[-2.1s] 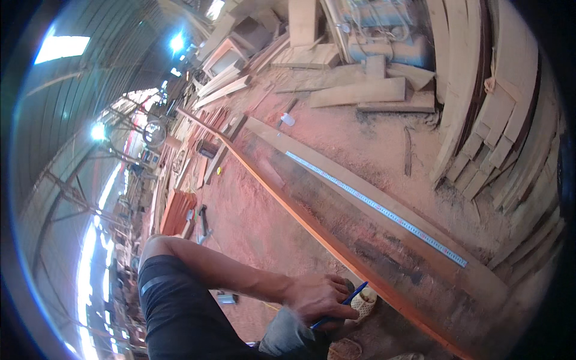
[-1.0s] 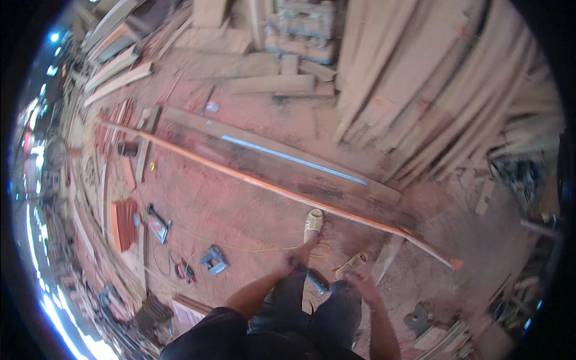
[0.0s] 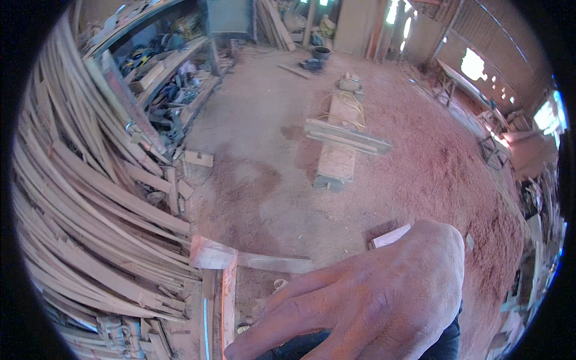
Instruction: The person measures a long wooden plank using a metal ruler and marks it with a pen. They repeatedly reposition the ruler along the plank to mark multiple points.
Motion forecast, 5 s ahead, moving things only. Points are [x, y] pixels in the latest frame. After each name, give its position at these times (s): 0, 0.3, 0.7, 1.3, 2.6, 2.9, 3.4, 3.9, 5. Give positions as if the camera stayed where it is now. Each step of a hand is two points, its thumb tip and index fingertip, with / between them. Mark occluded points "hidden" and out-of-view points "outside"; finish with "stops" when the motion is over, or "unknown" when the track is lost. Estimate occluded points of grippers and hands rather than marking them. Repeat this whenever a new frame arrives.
left hand: [229, 325]/[228, 323] [230, 331]/[230, 329] outside outside outside outside outside unknown
right hand: outside outside/[355, 355] [312, 250]/[298, 251] [348, 300]/[346, 299] outside outside outside outside unknown

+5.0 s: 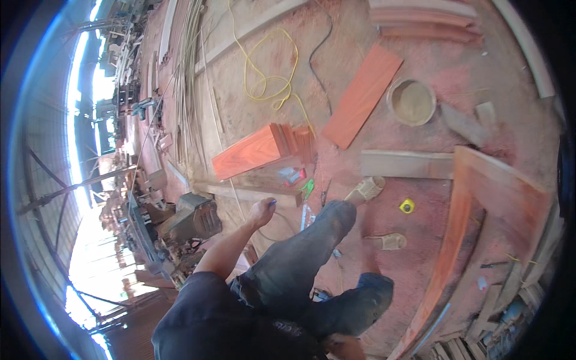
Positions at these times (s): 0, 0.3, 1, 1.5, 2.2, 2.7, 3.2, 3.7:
blue pen: [271, 204] [278, 184] [395, 164] [384, 163] [369, 163] hidden hidden hidden
left hand: [274, 204]/[275, 200] [281, 185]/[279, 182] [405, 163]/[408, 158] [367, 168]/[372, 151] [363, 171]/[370, 168] [371, 190]/[370, 187] [408, 263]/[410, 261] [406, 255]/[409, 252]
right hand: [329, 340]/[328, 337] [392, 256]/[399, 251] [399, 241]/[407, 238] [412, 234]/[416, 232] [414, 268]/[417, 270] [393, 228]/[396, 228] [335, 230]/[359, 203] [359, 255]/[364, 244]

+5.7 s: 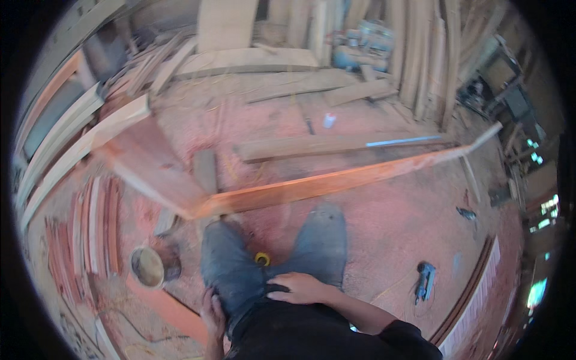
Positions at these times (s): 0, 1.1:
left hand: [217, 297]/[213, 289] [202, 292]/[199, 285]
right hand: [273, 297]/[271, 283] [240, 267]/[243, 263]

